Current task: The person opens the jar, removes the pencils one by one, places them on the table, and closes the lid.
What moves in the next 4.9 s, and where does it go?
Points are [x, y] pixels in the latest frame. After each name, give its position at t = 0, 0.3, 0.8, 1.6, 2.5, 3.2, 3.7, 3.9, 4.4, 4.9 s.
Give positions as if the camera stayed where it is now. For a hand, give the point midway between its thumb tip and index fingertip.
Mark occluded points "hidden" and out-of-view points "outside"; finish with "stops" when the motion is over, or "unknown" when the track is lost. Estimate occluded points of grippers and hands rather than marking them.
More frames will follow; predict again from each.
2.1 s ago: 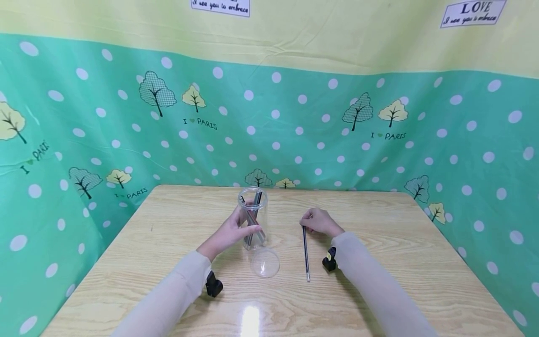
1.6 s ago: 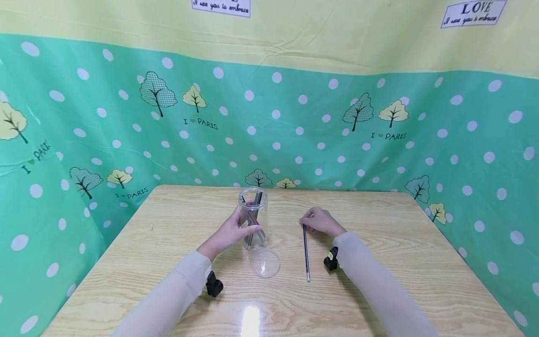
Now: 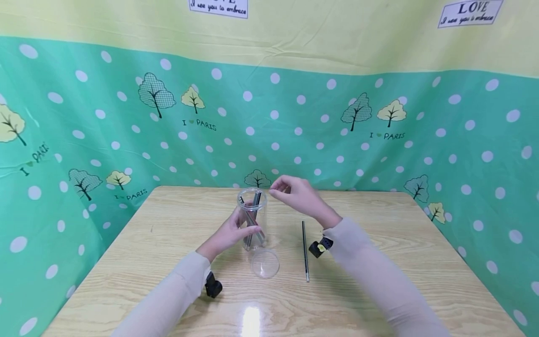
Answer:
blue striped pencil: hidden hidden [253, 220] [255, 215] [262, 196] [273, 183] [280, 177] [286, 173] [294, 171] [303, 184]
right hand: [268, 193] [258, 193] [252, 195] [256, 187] [268, 165] [282, 154] [299, 148] [305, 147] [316, 142] [318, 148]

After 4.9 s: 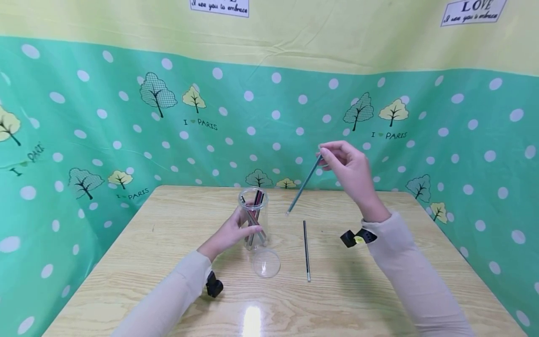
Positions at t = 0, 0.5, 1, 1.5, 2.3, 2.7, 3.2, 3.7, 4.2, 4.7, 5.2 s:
blue striped pencil: [304, 184] [313, 202] [316, 216] [315, 234] [313, 248] [312, 251] stops
right hand: [319, 149] [315, 162] [313, 176] [311, 194] [309, 215] [307, 220] stops

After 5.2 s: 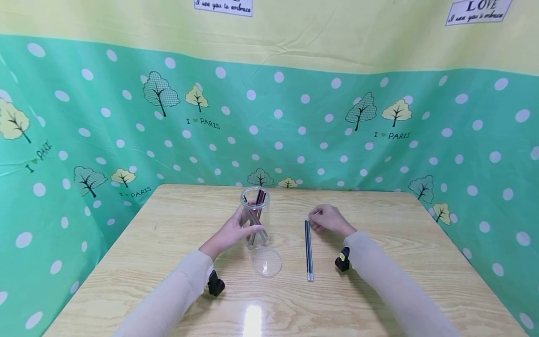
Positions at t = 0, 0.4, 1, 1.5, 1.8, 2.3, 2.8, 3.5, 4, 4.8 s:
red striped pencil: hidden hidden hidden hidden hidden hidden hidden hidden [256, 217] [263, 200]
right hand: [308, 218] [302, 212] [286, 200] [271, 196] [259, 199] [247, 204] [244, 207] [245, 205] [248, 196] [268, 170]

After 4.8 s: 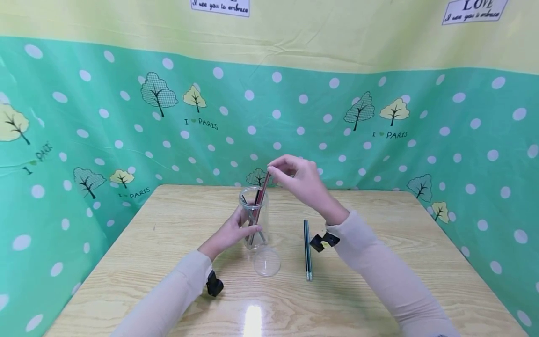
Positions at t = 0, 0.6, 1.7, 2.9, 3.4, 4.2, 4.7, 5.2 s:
red striped pencil: [260, 199] [274, 181] [299, 176] [315, 222] [317, 239] [315, 249] stops
right hand: [266, 169] [286, 154] [312, 143] [316, 185] [314, 202] [311, 218] [309, 220] [308, 221]

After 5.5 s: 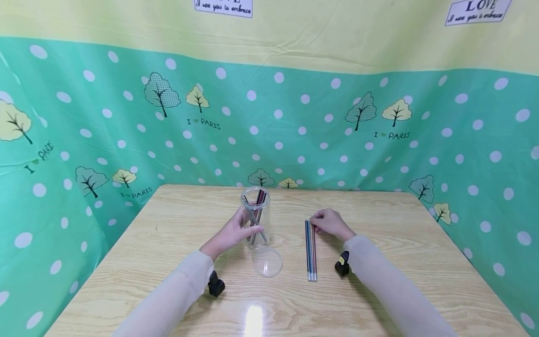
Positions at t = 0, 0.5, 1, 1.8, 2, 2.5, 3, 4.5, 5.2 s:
right hand: [308, 222] [309, 223] [308, 222] [308, 221] [308, 219] [305, 211] [294, 203] [247, 205] [242, 204]

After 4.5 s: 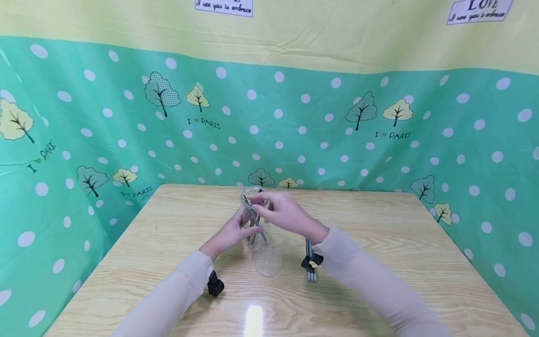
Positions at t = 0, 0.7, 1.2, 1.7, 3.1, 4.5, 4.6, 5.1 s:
dark green pencil: hidden [256, 224] [255, 223] [254, 220] [260, 199] [292, 177] [296, 178] [314, 195]
right hand: [247, 205] [242, 204] [241, 203] [242, 201] [263, 169] [306, 145] [307, 147] [313, 159]

